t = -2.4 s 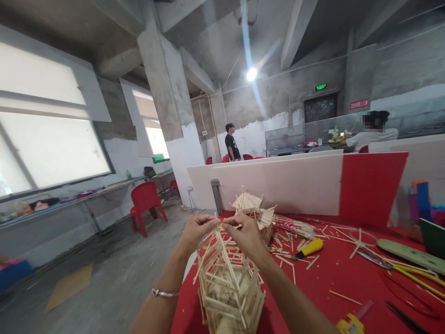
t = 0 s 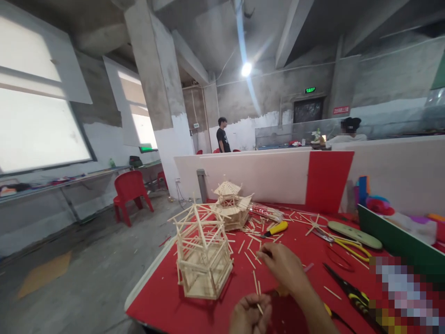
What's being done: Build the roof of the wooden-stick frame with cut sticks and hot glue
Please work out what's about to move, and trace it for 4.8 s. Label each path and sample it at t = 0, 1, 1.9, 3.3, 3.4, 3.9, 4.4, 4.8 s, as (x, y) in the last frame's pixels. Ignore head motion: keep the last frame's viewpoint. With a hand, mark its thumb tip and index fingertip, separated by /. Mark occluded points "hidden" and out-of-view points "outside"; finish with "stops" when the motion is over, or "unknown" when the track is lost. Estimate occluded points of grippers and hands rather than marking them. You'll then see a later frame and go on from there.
short cut wooden stick: hidden (251, 289) (247, 289) (248, 281) (251, 280) (257, 291) (254, 292) (251, 293)
right hand: (259, 251)/(260, 259) (258, 269)/(260, 280) (253, 257)/(253, 267) (261, 277)/(255, 277) (260, 280)/(254, 280) (260, 282)/(259, 291) (258, 275)/(259, 284) (253, 277)/(252, 284)

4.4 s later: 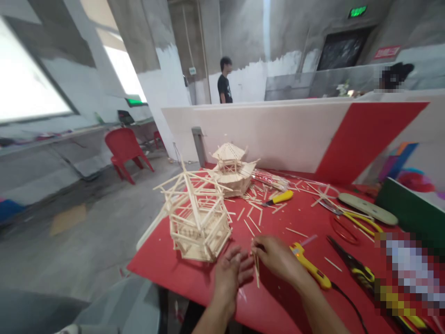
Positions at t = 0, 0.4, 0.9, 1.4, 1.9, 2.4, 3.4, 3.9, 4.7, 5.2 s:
short cut wooden stick: (250, 263) (247, 262) (244, 261) (241, 260) (239, 261) (240, 262) (241, 254) (242, 261) (168, 160) (169, 161)
short cut wooden stick: hidden hidden hidden hidden hidden (242, 249) (245, 246) (228, 218) (189, 153) (173, 155)
left hand: (242, 253)/(238, 250) (239, 250)/(237, 258) (246, 260)/(241, 265) (242, 260)/(241, 258) (245, 262)/(242, 259) (243, 260)/(242, 261) (245, 256)/(244, 259) (245, 259)/(247, 267) (162, 157)/(163, 160) (176, 164)/(175, 165)
right hand: (256, 248)/(257, 256) (250, 247)/(248, 253) (249, 251)/(246, 256) (248, 252)/(245, 257) (247, 254)/(244, 257) (248, 242)/(244, 235) (248, 245)/(247, 246) (248, 250)/(244, 249) (188, 154)/(192, 157) (170, 156)/(177, 156)

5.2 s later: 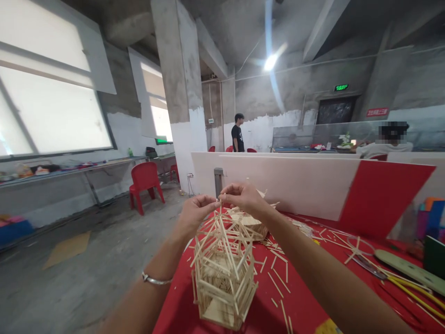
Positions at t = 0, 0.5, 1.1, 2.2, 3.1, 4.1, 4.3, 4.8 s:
short cut wooden stick: (216, 201) (217, 203) (217, 203) (216, 210) (214, 210) (215, 210) (214, 209) hidden
short cut wooden stick: (222, 197) (222, 197) (221, 197) (224, 210) (223, 209) (224, 209) (225, 208) (264, 298)
left hand: (223, 204)/(219, 205) (223, 208)/(218, 207) (222, 209)/(217, 208) (218, 213)/(217, 215) (215, 212)/(220, 213) (214, 212)/(220, 212) (210, 210)/(216, 210) (261, 305)/(270, 307)
right hand: (221, 198)/(223, 197) (220, 200)/(221, 199) (220, 199)/(221, 199) (225, 210)/(223, 212) (225, 211)/(222, 210) (224, 211)/(222, 211) (227, 208)/(224, 209) (269, 300)/(265, 306)

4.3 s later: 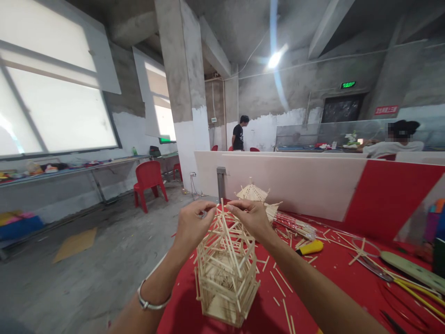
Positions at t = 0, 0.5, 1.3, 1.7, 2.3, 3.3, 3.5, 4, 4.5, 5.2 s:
short cut wooden stick: (227, 206) (266, 296) (263, 235) (221, 204) (215, 201) stops
left hand: (213, 208)/(219, 208) (263, 302)/(272, 304) (213, 209)/(215, 209) (224, 218)/(224, 207) (225, 218)/(228, 212) (225, 219)/(228, 211) (226, 218)/(229, 209) (226, 219)/(229, 209) (226, 218)/(229, 209) (226, 218)/(227, 214)
right hand: (229, 207)/(227, 207) (271, 298)/(267, 303) (271, 244)/(268, 249) (223, 206)/(221, 202) (217, 202)/(215, 206) stops

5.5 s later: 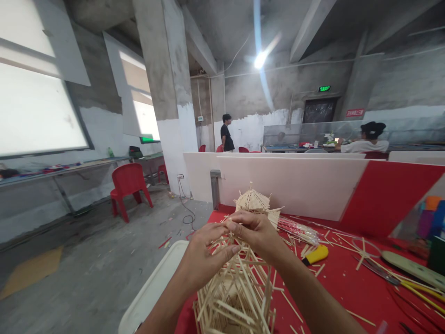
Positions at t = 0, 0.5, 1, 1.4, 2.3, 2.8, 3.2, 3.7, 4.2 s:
short cut wooden stick: (225, 223) (224, 223) (225, 222) (225, 222) (225, 223) (225, 222) (226, 222) (235, 219) hidden
left hand: (239, 248)/(240, 239) (240, 248)/(240, 241) (239, 248)/(239, 240) (240, 247)/(239, 241) (239, 247)/(238, 243) (239, 247)/(240, 240) (237, 247)/(240, 233) (235, 246)/(236, 227) (170, 276)/(170, 265)
right hand: (229, 225)/(224, 230) (229, 226)/(224, 231) (229, 225)/(223, 230) (229, 226)/(223, 229) (229, 226)/(224, 231) (229, 225)/(224, 231) (227, 228)/(224, 227) (242, 217)/(233, 215) (301, 228)/(288, 217)

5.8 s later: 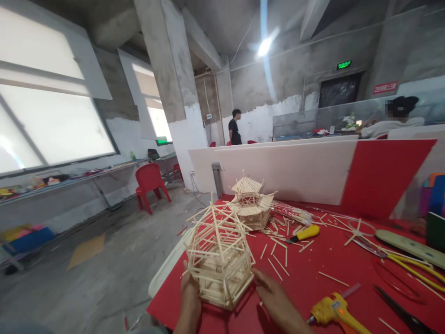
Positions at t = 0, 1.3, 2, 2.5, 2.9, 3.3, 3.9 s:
right hand: (254, 283)/(244, 270) (225, 211)/(216, 195) (222, 217)/(209, 197) stops

